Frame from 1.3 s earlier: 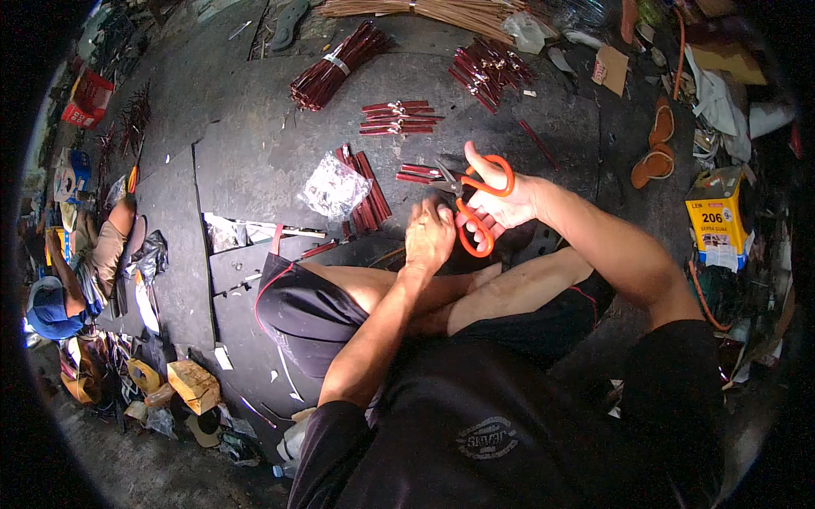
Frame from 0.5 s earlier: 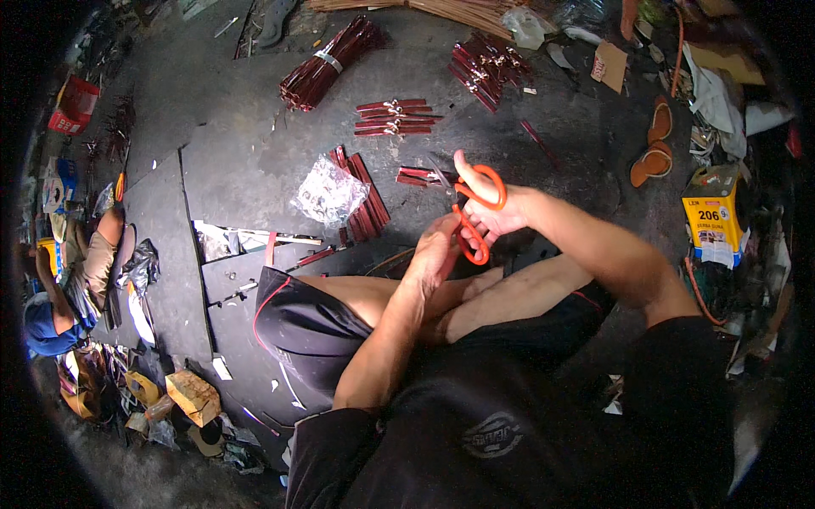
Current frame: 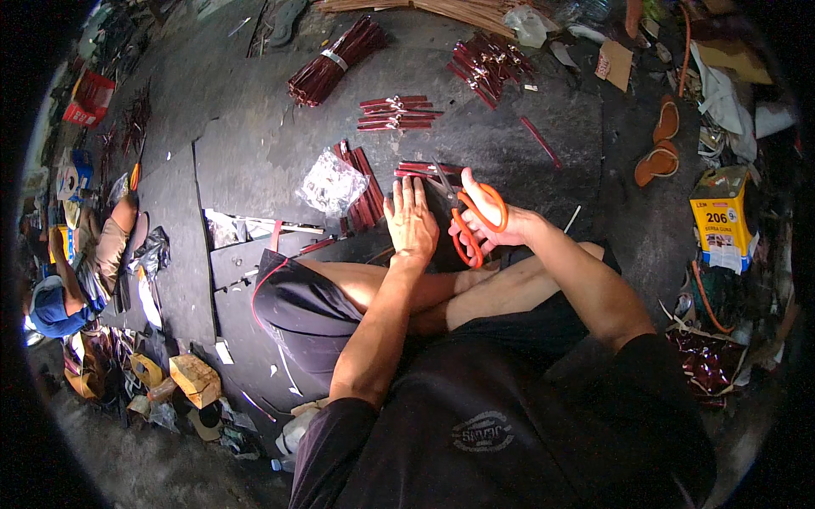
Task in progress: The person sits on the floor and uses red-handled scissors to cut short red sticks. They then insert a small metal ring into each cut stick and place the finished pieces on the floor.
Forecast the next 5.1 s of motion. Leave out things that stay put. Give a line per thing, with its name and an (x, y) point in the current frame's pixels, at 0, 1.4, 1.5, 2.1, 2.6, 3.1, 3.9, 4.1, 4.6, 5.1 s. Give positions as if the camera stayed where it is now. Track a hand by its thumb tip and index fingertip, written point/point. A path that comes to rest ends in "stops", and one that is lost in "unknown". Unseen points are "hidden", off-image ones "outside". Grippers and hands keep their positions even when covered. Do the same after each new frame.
red-handled scissors: (465, 211) (484, 213) (484, 213) (479, 211) (482, 217) (483, 214) (480, 214) (480, 203) (478, 189) (490, 230)
left hand: (426, 212)/(413, 178) (434, 216)/(415, 180) (434, 217)/(415, 180) (438, 212)/(430, 180) (441, 220)/(432, 183) (445, 219)/(433, 183) (444, 219)/(433, 184) (452, 215)/(440, 196) (470, 200)/(478, 203) (420, 186)/(408, 193)
right hand: (473, 171)/(457, 237) (493, 170)/(474, 242) (488, 171)/(478, 241) (479, 171)/(477, 242) (473, 193)/(486, 241) (484, 179)/(479, 243) (488, 169)/(469, 243) (488, 150)/(470, 231) (473, 135)/(470, 220) (503, 186)/(480, 261)

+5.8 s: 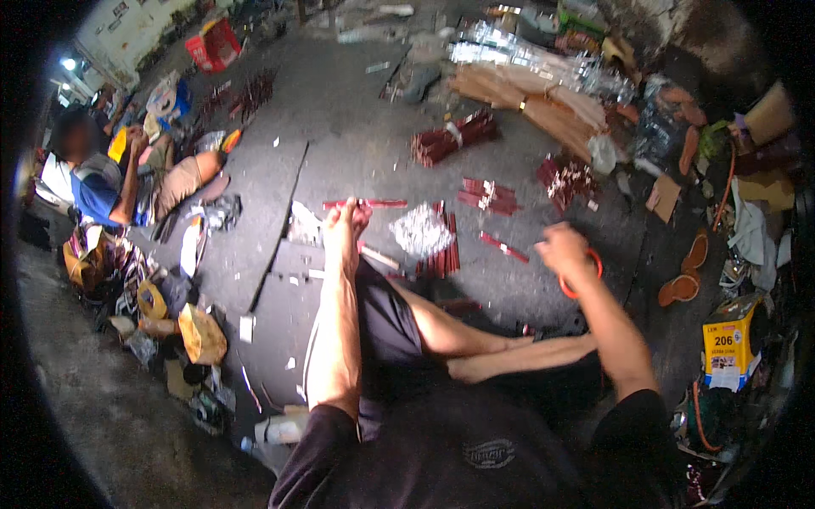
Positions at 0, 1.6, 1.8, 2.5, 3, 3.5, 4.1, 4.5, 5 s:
short dark red strip: (365, 204) (393, 203) (392, 202) (390, 220) (506, 258) (497, 273) (491, 278) (488, 284) (493, 270)
small metal ring buckle: hidden hidden hidden (427, 205) (524, 240) (513, 272) (501, 281) (505, 284) (505, 277)
left hand: (350, 199)/(352, 207) (380, 197)/(382, 203) (381, 196)/(383, 201) (392, 205)/(398, 205) (509, 244)/(515, 248) (496, 272)/(503, 277) (489, 275)/(496, 287) (492, 279)/(494, 293) (500, 274)/(500, 276)
right hand: (541, 246)/(548, 240) (425, 241)/(424, 237) (423, 237)/(423, 231) (431, 206)/(427, 203) (529, 250)/(524, 234) (512, 297)/(513, 264) (509, 299)/(508, 275) (514, 292)/(513, 280) (512, 286)/(507, 276)

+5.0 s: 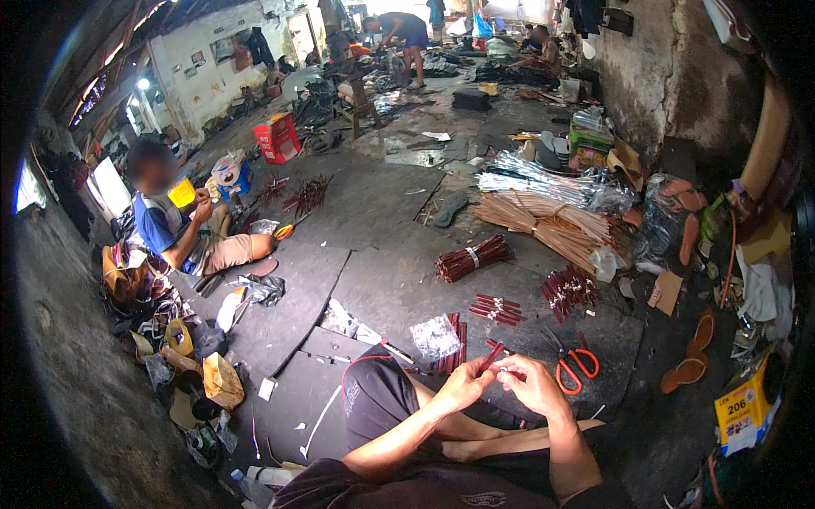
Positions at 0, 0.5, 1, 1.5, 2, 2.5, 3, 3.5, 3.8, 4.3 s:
short dark red strip: (488, 364) (484, 328) (506, 339) (506, 343) (516, 340) (514, 344) (510, 356) (513, 347) (508, 351) (506, 349)
small metal ring buckle: (497, 369) (517, 348) (512, 351) (512, 347) (512, 345) (511, 348) (511, 357) (511, 352) (505, 355) (505, 354)
left hand: (494, 368)/(495, 371) (469, 319)/(472, 320) (493, 337)/(500, 333) (499, 345)/(503, 338) (509, 357)/(503, 339) (509, 361)/(502, 344) (506, 367)/(502, 350) (508, 364)/(500, 346) (504, 365)/(499, 350) (502, 359)/(501, 347)
right hand: (502, 376)/(499, 368) (529, 350)/(529, 346) (522, 357)/(520, 352) (522, 356)/(521, 350) (518, 357)/(521, 349) (519, 359)/(519, 349) (516, 368)/(520, 356) (517, 361)/(524, 351) (513, 363)/(514, 356) (513, 362)/(512, 353)

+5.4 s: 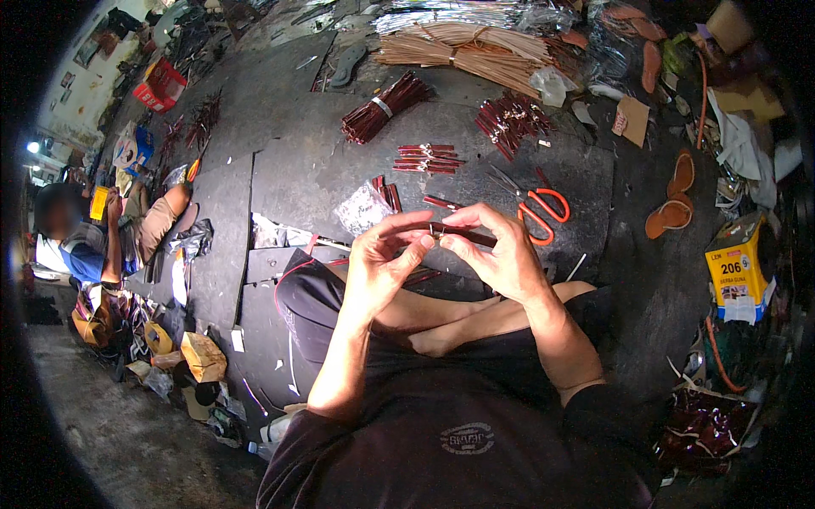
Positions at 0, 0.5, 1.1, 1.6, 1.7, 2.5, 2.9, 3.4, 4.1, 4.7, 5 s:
short dark red strip: (439, 229) (442, 230) (434, 227) (440, 247) (435, 240) (433, 227) stops
small metal ring buckle: (436, 230) (441, 230) (433, 228) (445, 248) (439, 241) (433, 227) (436, 229) (437, 238) stops
left hand: (431, 243)/(429, 219) (434, 239)/(427, 226) (415, 227)/(416, 215) (435, 246)/(432, 235) (429, 244)/(425, 229) (415, 231)/(411, 214) (420, 233)/(415, 219) stops
right hand: (447, 243)/(453, 222) (453, 238)/(457, 228) (453, 237)/(459, 219) (454, 253)/(459, 246) (449, 249)/(455, 246) (459, 241)/(459, 220) (458, 240)/(461, 225) (456, 246)/(449, 229) (450, 240)/(447, 240) (451, 247)/(455, 243) (453, 244)/(452, 246)

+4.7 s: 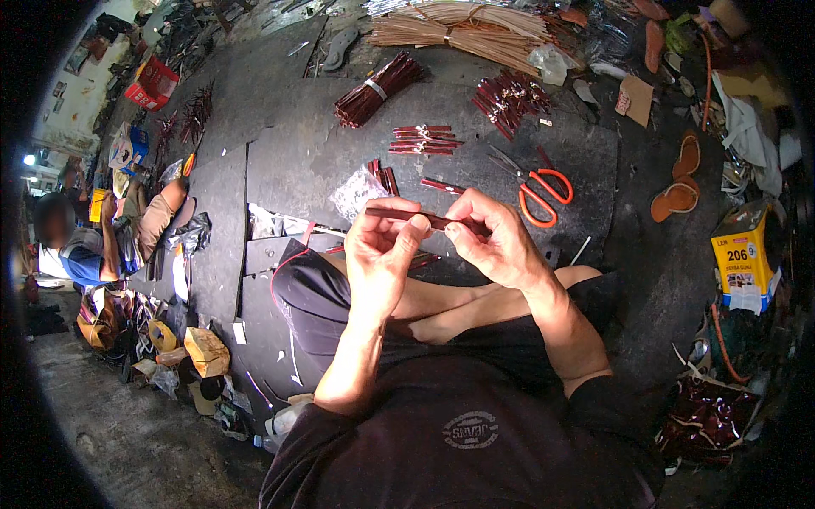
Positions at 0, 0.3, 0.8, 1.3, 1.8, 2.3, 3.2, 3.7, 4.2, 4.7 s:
short dark red strip: (432, 220) (430, 219) (432, 220) (431, 216) (432, 219) (416, 228) (407, 213) (418, 200) (419, 214) (423, 217)
small metal ring buckle: (436, 223) (437, 223) (440, 223) hidden hidden hidden (404, 212) (413, 200) (423, 216) (417, 216)
left hand: (423, 221)/(414, 205) (418, 219)/(412, 203) (431, 225)/(419, 209) (430, 220)/(416, 208) (429, 221)/(419, 208) (424, 233)/(414, 213) (397, 213)/(388, 200) (360, 211)/(368, 195) (412, 212)/(419, 213) (423, 223)/(421, 213)
right hand: (448, 233)/(452, 230) (449, 230)/(449, 233) (445, 223)/(451, 228) (441, 222)/(448, 223) (445, 231)/(450, 227) (432, 242)/(437, 243) (441, 219)/(437, 200) (476, 193)/(465, 187) (437, 223)/(430, 208) (433, 221)/(434, 221)

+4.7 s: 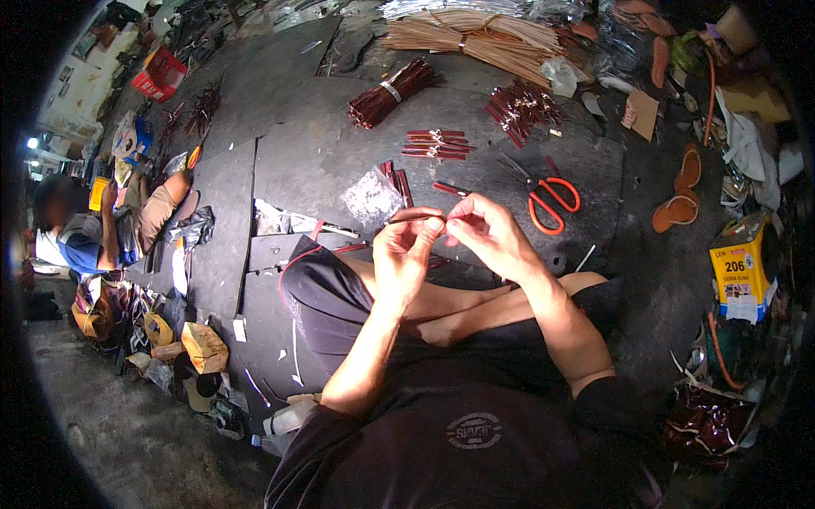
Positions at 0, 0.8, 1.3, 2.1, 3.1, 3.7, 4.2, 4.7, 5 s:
short dark red strip: (441, 219) (426, 215) (439, 209) (430, 181) (458, 193) stops
small metal ring buckle: (436, 216) (428, 215) (439, 209) (430, 179) (463, 195) (463, 195) (463, 195) (463, 195) hidden
short dark red strip: hidden hidden hidden hidden (409, 207) (429, 195) (456, 202) (448, 194) (441, 202)
left hand: (441, 224)/(439, 214) (416, 211)/(418, 208) (378, 208)/(384, 201) (386, 192)/(392, 181) (382, 221)/(378, 218) (400, 214)/(399, 212) (424, 186)/(428, 187) (413, 189)/(415, 181) (430, 197)/(432, 193)
right hand: (451, 222)/(451, 222) (476, 219)/(470, 217) (502, 198)/(490, 197) (472, 197)/(461, 196) (419, 222)/(429, 219) (440, 214)/(450, 206) (487, 210)/(486, 211) (484, 205)/(485, 200) (449, 210)/(456, 204)

